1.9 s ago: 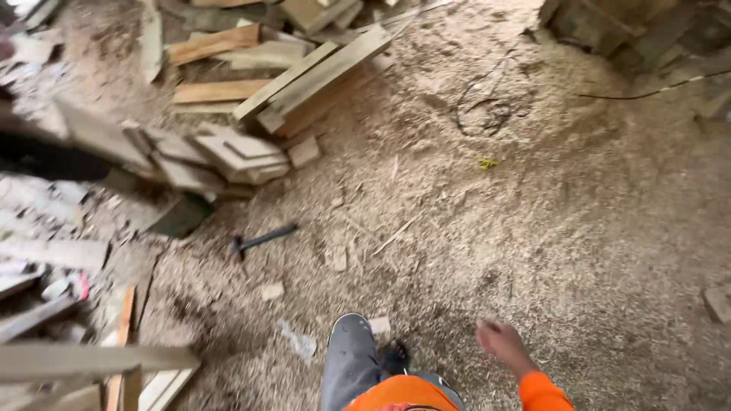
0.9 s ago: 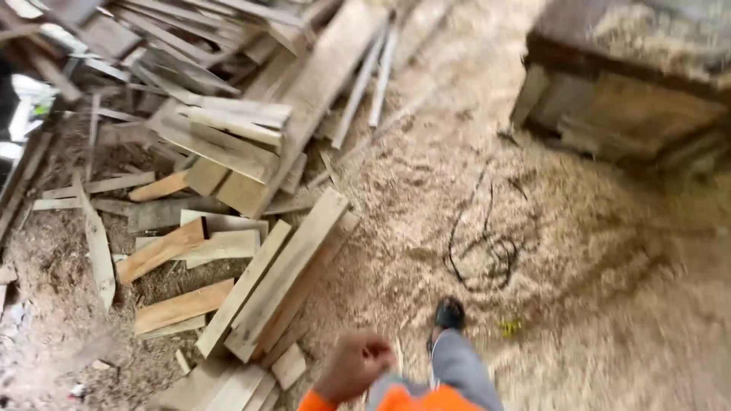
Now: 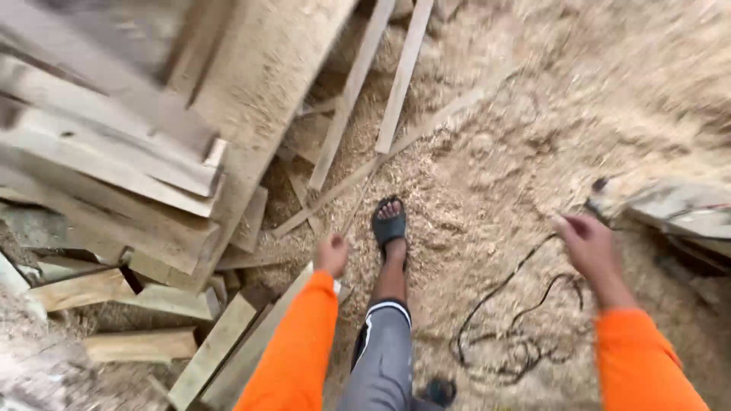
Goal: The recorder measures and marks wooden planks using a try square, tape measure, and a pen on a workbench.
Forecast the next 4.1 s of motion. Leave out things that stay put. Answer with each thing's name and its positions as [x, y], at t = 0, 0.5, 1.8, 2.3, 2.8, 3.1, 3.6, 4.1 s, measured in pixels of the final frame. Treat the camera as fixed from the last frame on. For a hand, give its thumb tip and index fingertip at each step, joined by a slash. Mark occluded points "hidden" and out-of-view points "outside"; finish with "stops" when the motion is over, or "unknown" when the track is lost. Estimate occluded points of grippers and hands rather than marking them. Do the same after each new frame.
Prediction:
long pale wooden plank: [360, 69] [347, 92] [376, 61] [467, 62] outside hidden hidden outside
long pale wooden plank: [412, 46] [412, 46] [439, 73] outside hidden hidden hidden hidden
left hand: [349, 238]/[344, 237] [341, 153]/[324, 144] [354, 237]/[332, 224] [405, 256]/[404, 245] outside outside outside outside
right hand: [565, 215]/[572, 211] [386, 141]/[402, 135] [434, 246]/[443, 234] [505, 260]/[521, 211] outside outside outside outside

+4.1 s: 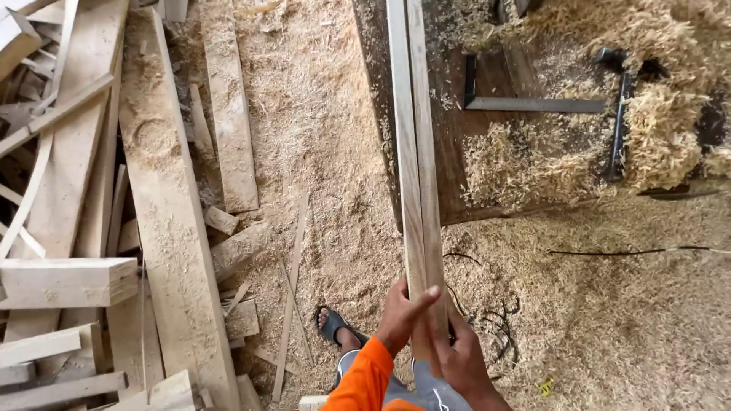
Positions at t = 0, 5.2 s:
long pale wooden plank: [408, 160] [421, 84]
long pale wooden plank: [426, 160] [432, 84]
left hand: [431, 289]/[427, 280] [278, 227]/[274, 218]
right hand: [434, 322]/[439, 298] [450, 265]/[482, 253]

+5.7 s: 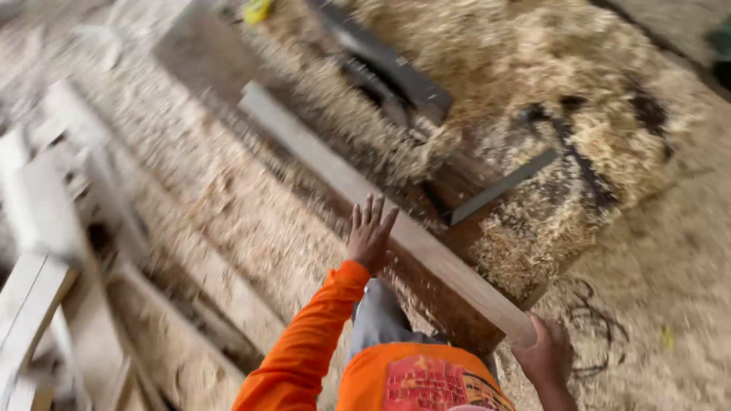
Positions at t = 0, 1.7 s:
long pale wooden plank: [383, 219] [261, 226]
long pale wooden plank: [388, 212] [261, 223]
metal try square with black handle: [485, 196] [300, 383]
left hand: [391, 249]/[395, 208] [331, 405]/[321, 394]

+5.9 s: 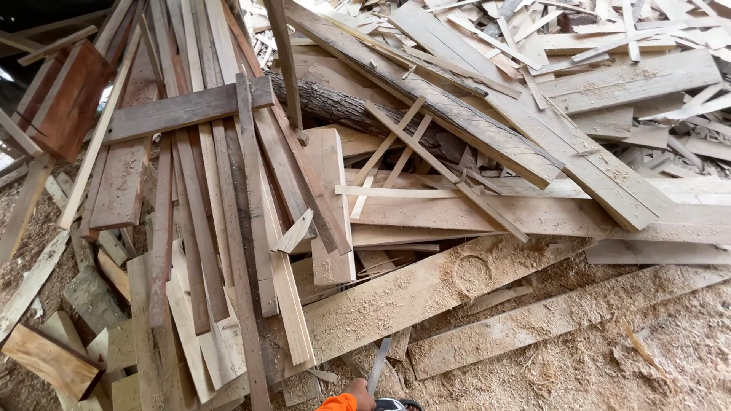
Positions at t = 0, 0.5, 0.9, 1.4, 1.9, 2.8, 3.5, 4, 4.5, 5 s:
metal try square with black handle: [378, 368] [385, 364] [358, 380] [425, 376] outside outside outside outside outside outside
left hand: [372, 406]/[364, 394] [381, 396]/[377, 387] outside/[353, 403] outside outside outside outside outside outside outside

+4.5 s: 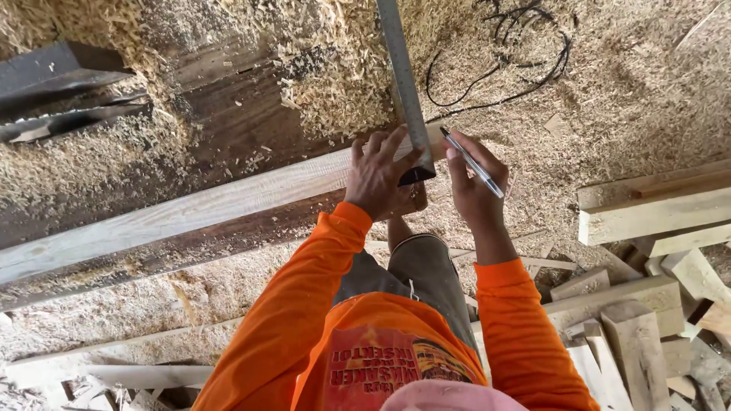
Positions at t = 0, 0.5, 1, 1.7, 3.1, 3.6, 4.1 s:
metal try square with black handle: [408, 97] [402, 101] [403, 98] [273, 105] [222, 88] stops
yellow tape measure: outside outside outside outside [60, 301] [101, 259] [137, 240]
clear ballpoint pen: [472, 162] [456, 156] [460, 182] [386, 140] [134, 255] [265, 207] [386, 163]
left hand: [409, 182]/[420, 150] [403, 183]/[415, 151] [405, 179]/[414, 152] [247, 171]/[252, 164] [80, 298]/[77, 265] [130, 249]/[125, 246] [154, 231]/[149, 231]
right hand: [454, 150]/[454, 133] [439, 145]/[438, 128] [439, 173]/[436, 172] [383, 159]/[380, 164] [111, 288]/[131, 280] [388, 175]/[382, 169] [358, 167]/[357, 183]

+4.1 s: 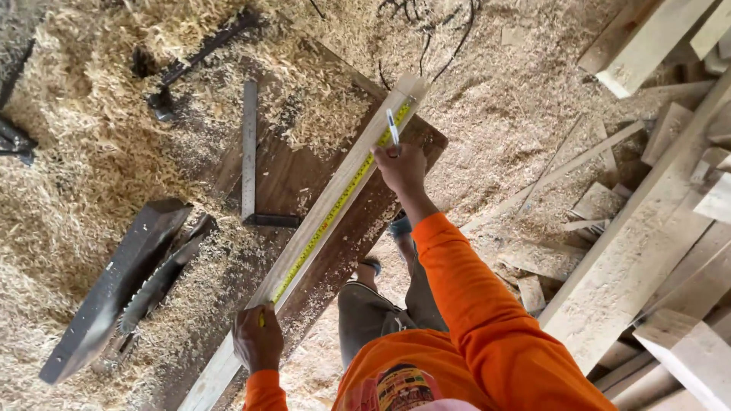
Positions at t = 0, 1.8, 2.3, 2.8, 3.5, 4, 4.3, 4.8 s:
yellow tape measure: [262, 317] outside outside outside stops
clear ballpoint pen: [393, 129] hidden hidden hidden [191, 392] [191, 400] stops
left hand: [269, 306]/[266, 310] [216, 388]/[216, 391] outside outside outside outside stops

